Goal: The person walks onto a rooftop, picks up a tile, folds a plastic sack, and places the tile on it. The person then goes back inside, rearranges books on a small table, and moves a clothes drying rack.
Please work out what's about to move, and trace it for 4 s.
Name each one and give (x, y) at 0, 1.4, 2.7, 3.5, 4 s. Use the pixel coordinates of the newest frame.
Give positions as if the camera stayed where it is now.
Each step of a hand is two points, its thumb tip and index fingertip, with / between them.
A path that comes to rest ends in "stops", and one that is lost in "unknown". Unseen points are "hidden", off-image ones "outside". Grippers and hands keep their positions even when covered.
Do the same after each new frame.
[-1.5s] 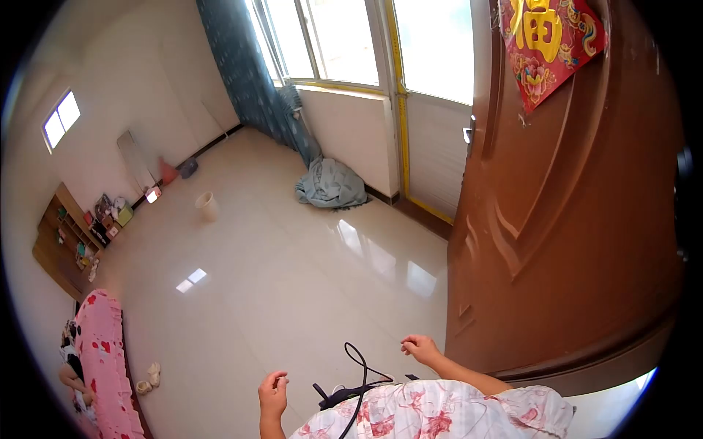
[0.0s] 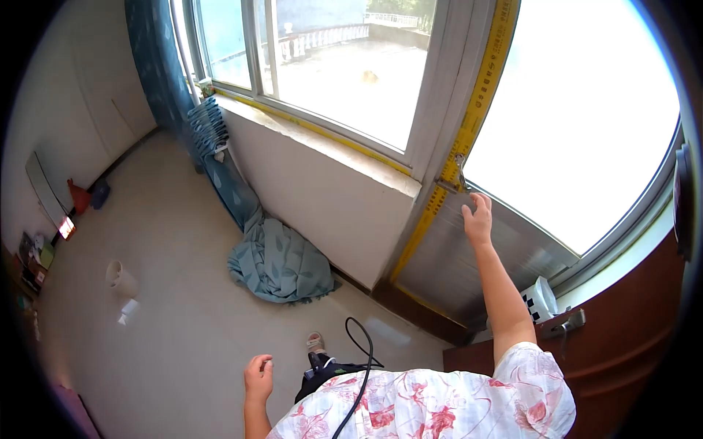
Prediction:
frosted glass door with yellow tape: (522, 214) (519, 212) (517, 210) (531, 204) (547, 202)
left hand: (269, 362)/(269, 359) (283, 272)/(285, 270) (292, 273)/(294, 272) (427, 229)/(427, 227) (474, 191)/(475, 188)
right hand: (466, 207)/(472, 196) (447, 188)/(462, 178) (455, 190)/(467, 175) (488, 167)/(491, 149) (516, 157)/(521, 144)

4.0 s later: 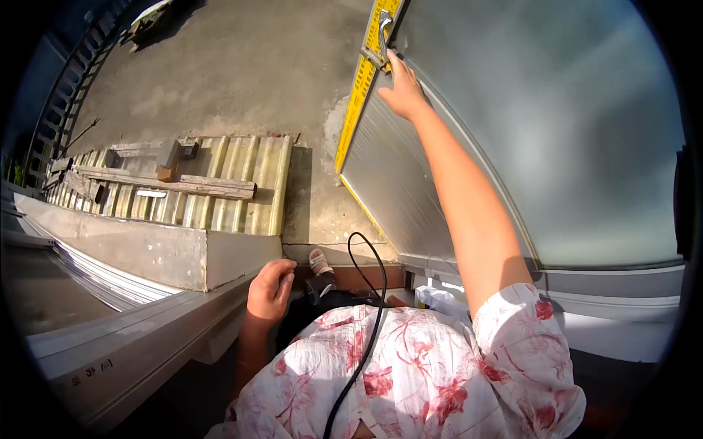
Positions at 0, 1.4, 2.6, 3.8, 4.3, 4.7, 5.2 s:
frosted glass door with yellow tape: (472, 151) (494, 103) (497, 105) hidden hidden hidden hidden
left hand: (291, 276)/(291, 266) (322, 22)/(325, 21) (323, 21)/(326, 21) outside outside outside outside
right hand: (383, 89)/(391, 52) (480, 66)/(481, 70) (482, 77)/(483, 82) outside outside outside outside

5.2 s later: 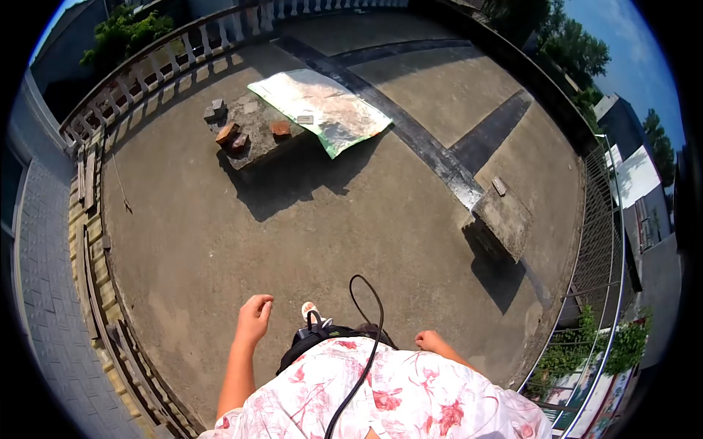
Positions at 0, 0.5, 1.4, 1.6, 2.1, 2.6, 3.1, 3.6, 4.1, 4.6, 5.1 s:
grey ridged square tile: (305, 119) (305, 119) (305, 119) (305, 119) (301, 120) (291, 113) (256, 117) (246, 122) (248, 105) (254, 72) (298, 40)
green and white plastic sack: (322, 108) (322, 108) (322, 108) (322, 108) (322, 108) (322, 108) (322, 108) (322, 108) (311, 92) (347, 60) (379, 58)
left hand: (269, 305)/(269, 301) (255, 187)/(257, 186) (231, 87)/(233, 87) (234, 99)/(236, 99) (242, 118)/(244, 118) (242, 118)/(243, 118) (249, 114)/(249, 119) (243, 118)/(242, 123) (246, 102)/(245, 107) (250, 70)/(250, 74) (293, 37)/(298, 40)
right hand: (417, 342)/(416, 341) (393, 215)/(392, 218) (310, 106)/(312, 101) (307, 111)/(307, 107) (304, 122)/(304, 115) (291, 115)/(287, 111) (256, 114)/(254, 118) (307, 126)/(308, 128) (323, 90)/(323, 85) (358, 19)/(354, 16) (393, 15)/(390, 8)

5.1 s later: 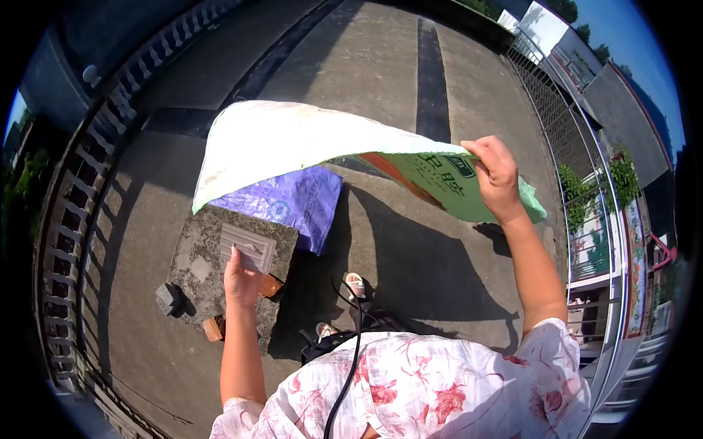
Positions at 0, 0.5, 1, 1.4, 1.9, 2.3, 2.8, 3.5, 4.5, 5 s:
grey ridged square tile: (247, 249) (379, 202) (496, 171) (509, 149) (515, 150) (516, 155) (521, 166) (511, 147) (524, 163) (516, 217)
green and white plastic sack: (362, 154) (471, 240) (510, 239) (528, 222) (517, 219) (519, 240) (519, 232) (520, 221) (518, 222) (577, 240)
left hand: (232, 251)/(241, 240) (372, 193)/(378, 191) (493, 159)/(494, 162) (510, 140)/(510, 144) (515, 141)/(515, 145) (517, 147)/(516, 149) (523, 158)/(522, 158) (511, 138)/(510, 142) (527, 154)/(525, 157) (517, 210)/(518, 215)
right hand: (477, 161)/(468, 145) (569, 248)/(568, 239) (593, 238)/(595, 231) (601, 224)/(602, 218) (596, 234)/(598, 229) (594, 243)/(597, 242) (597, 243)/(598, 243) (594, 233)/(596, 232) (590, 263)/(592, 263) (634, 200)/(638, 198)

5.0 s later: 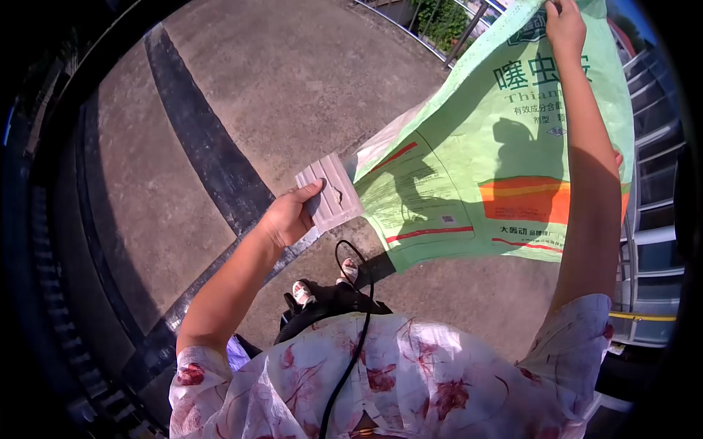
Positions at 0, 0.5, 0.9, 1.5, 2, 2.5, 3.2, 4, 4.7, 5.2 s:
grey ridged square tile: (328, 193) (323, 204) (355, 125) (455, 88) (450, 12) (419, 92) (357, 124) (378, 171) (324, 201) (392, 150)
green and white plastic sack: (483, 148) (446, 130) (418, 123) (468, 130) (492, 119) (473, 108) (440, 166) (486, 197) (415, 219) (432, 219)
left hand: (319, 181)/(332, 183) (321, 204)/(323, 193) (357, 116)/(350, 119) (452, 75)/(449, 76) (446, 4)/outside (411, 82)/(414, 82) (349, 110)/(352, 113) (371, 160)/(375, 160) (325, 198)/(319, 187) (391, 152)/(383, 147)
right hand: (547, 1)/outside (395, 28)/(392, 5) (412, 45)/(420, 9) (420, 201)/(452, 174) (520, 124)/(517, 111) (538, 149)/(530, 131) (499, 225)/(500, 211) (512, 282)/(515, 272) (418, 299)/(415, 293) (419, 297)/(416, 293)

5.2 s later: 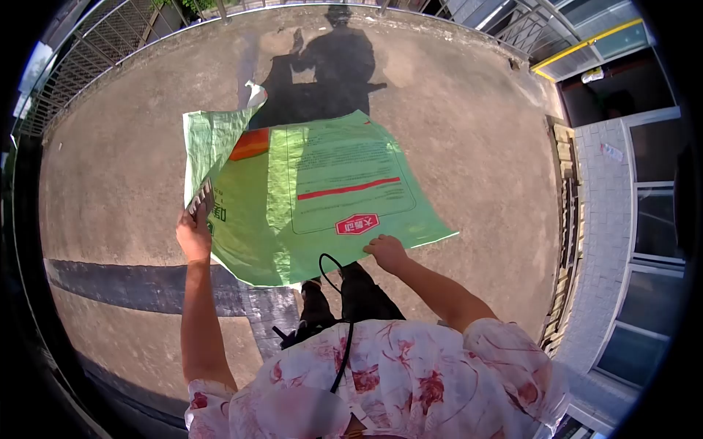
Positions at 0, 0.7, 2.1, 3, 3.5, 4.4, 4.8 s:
grey ridged square tile: (201, 202) (193, 270) (177, 207) (195, 228) (205, 228) (248, 239) (252, 238)
green and white plastic sack: (302, 195) (263, 194) (236, 181) (235, 198) (233, 186) (219, 186) (218, 187)
left hand: (201, 206)/(195, 208) (184, 273)/(189, 269) (168, 212)/(173, 204) (188, 232)/(193, 226) (198, 230)/(205, 225) (249, 250)/(236, 242) (255, 251)/(241, 244)
right hand: (374, 253)/(368, 253) (410, 261)/(403, 260) (410, 236)/(407, 228) (291, 272)/(270, 249) (245, 225)/(243, 214) (247, 215)/(244, 209) (248, 217)/(240, 208)

